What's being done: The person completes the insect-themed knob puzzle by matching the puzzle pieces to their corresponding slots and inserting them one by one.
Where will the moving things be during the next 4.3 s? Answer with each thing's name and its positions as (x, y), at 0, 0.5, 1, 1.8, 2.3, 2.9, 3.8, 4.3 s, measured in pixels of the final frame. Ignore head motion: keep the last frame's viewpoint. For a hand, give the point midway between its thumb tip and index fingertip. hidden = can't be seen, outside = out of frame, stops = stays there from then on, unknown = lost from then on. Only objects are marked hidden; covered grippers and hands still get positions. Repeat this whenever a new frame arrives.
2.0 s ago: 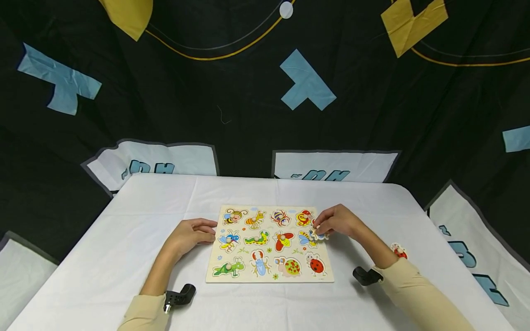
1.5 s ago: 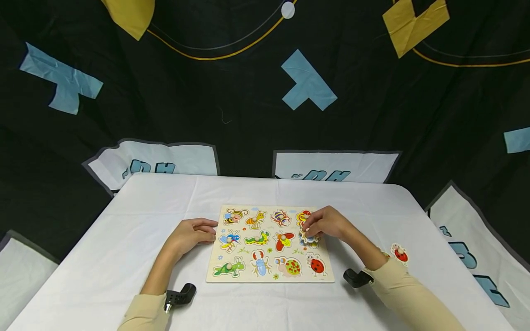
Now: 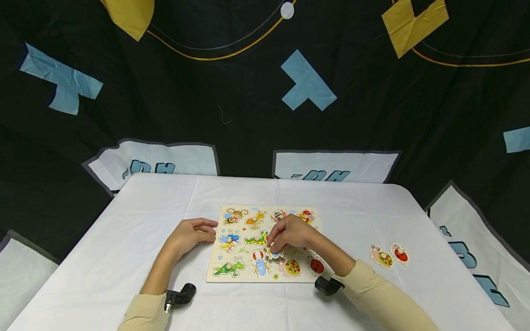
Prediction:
blue stag beetle puzzle piece: (274, 253) (262, 262) stops
right hand: (264, 246) (255, 257) (253, 261) (253, 264) (253, 264) (252, 264) (266, 251) (279, 245)

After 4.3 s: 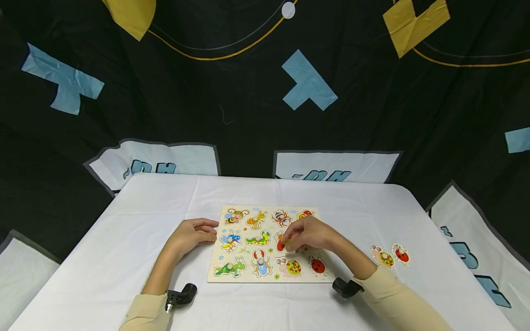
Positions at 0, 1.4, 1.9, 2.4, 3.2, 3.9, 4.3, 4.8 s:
right hand: (279, 245) (334, 236) (355, 240) (367, 246) (373, 253) stops

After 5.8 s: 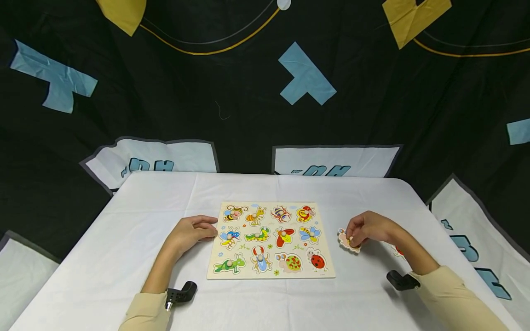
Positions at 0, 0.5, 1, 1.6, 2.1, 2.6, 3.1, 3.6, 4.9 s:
snail puzzle piece: (349, 242) (333, 241) (318, 245) (302, 253) (293, 260) (289, 263) stops
right hand: (342, 241) (325, 240) (313, 243) (298, 251) (288, 259) (283, 263) stops

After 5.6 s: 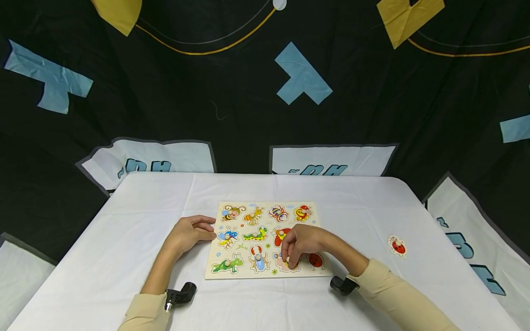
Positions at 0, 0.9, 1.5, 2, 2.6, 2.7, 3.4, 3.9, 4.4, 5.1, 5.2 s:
right hand: (281, 262) (286, 255) (308, 240) (322, 233) (339, 225) (342, 225) (365, 226) (375, 231) (384, 235) (387, 242) (387, 243)

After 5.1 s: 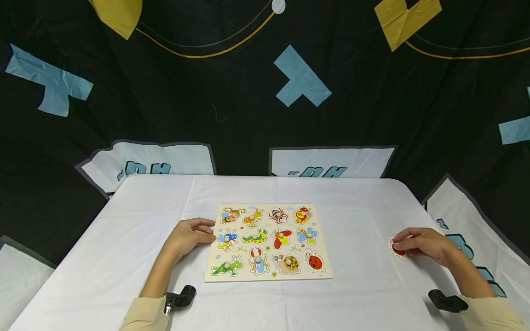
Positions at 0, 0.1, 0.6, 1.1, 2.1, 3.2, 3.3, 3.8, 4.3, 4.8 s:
red ladybug puzzle piece: (397, 248) (398, 248) (398, 249) (398, 248) (397, 247) (368, 244) (364, 244) (352, 246) (344, 246) (334, 249)
right hand: (387, 244) (387, 245) (386, 244) (386, 244) (385, 243) (357, 240) (353, 241) (341, 244) (333, 244) (324, 246)

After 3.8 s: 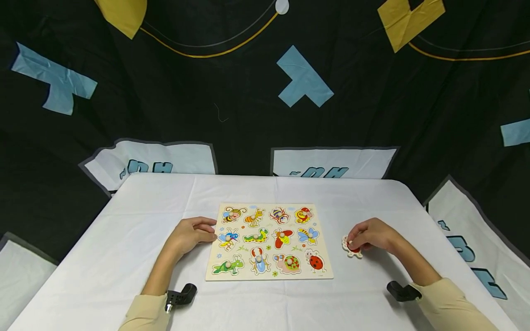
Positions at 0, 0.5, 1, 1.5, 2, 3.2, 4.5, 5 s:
red ladybug puzzle piece: (353, 246) (344, 246) (335, 249) (328, 256) (319, 259) stops
right hand: (341, 244) (333, 244) (324, 246) (317, 252) (311, 256) (306, 258) stops

